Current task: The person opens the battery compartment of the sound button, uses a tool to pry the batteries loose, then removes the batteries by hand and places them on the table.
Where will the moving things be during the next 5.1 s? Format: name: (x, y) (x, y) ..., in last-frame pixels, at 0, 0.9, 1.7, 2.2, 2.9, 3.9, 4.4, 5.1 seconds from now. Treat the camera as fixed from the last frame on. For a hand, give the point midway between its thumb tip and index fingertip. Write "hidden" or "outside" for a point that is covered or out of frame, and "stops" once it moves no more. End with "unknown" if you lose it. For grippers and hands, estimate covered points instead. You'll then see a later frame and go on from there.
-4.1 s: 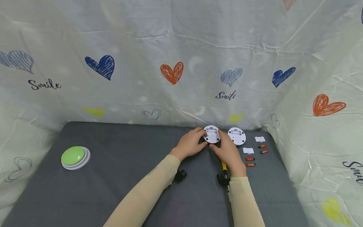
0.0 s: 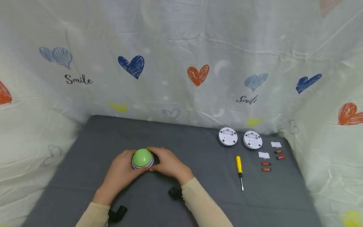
green-topped sound button with white base: (142, 159) (173, 166) (182, 166) (182, 166) (183, 165) (187, 165) stops
left hand: (134, 158) (164, 164) (172, 164) (173, 163) stops
right hand: (138, 157) (166, 162) (174, 163) (174, 163) (177, 162) stops

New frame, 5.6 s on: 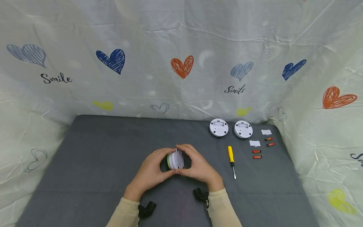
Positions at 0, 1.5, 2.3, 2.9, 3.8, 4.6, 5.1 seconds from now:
right hand: (166, 157) (174, 156) (175, 156) (173, 156) (168, 160) (166, 162) (167, 163)

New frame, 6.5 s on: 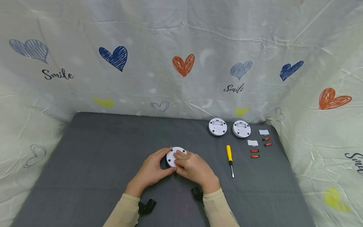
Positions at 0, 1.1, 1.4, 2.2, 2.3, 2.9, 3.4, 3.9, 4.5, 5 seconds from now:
white battery cover: (174, 161) (175, 162) (175, 162) (174, 162) (174, 162) (176, 161) (175, 159) (177, 158) (180, 159) (183, 160)

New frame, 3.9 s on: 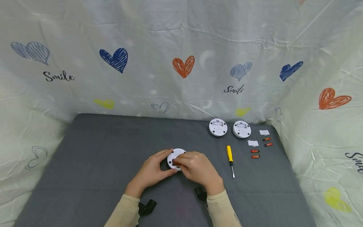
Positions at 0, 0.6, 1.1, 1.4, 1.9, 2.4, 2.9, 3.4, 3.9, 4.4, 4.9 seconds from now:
white battery cover: (178, 158) (181, 160) (183, 161) (185, 163) (188, 163) (190, 163) (203, 151) (228, 144) (244, 143) (264, 148) (270, 152)
right hand: (166, 161) (170, 158) (173, 161) (175, 164) (176, 164) (176, 163) (190, 154) (213, 145) (230, 145) (249, 148) (254, 151)

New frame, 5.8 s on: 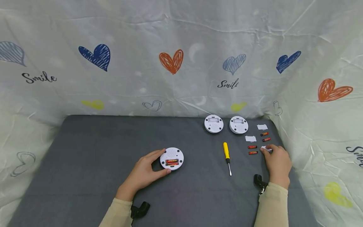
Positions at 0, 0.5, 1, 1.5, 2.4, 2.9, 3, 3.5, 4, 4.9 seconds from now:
yellow-handled screwdriver: (227, 158) (227, 158) (227, 158) (227, 158) (227, 158) (224, 160) (224, 160) (226, 160) (224, 156) (187, 155)
right hand: (251, 148) (251, 148) (252, 146) (251, 140) (215, 142) (211, 146) (211, 147) (213, 148) (213, 149) (184, 149)

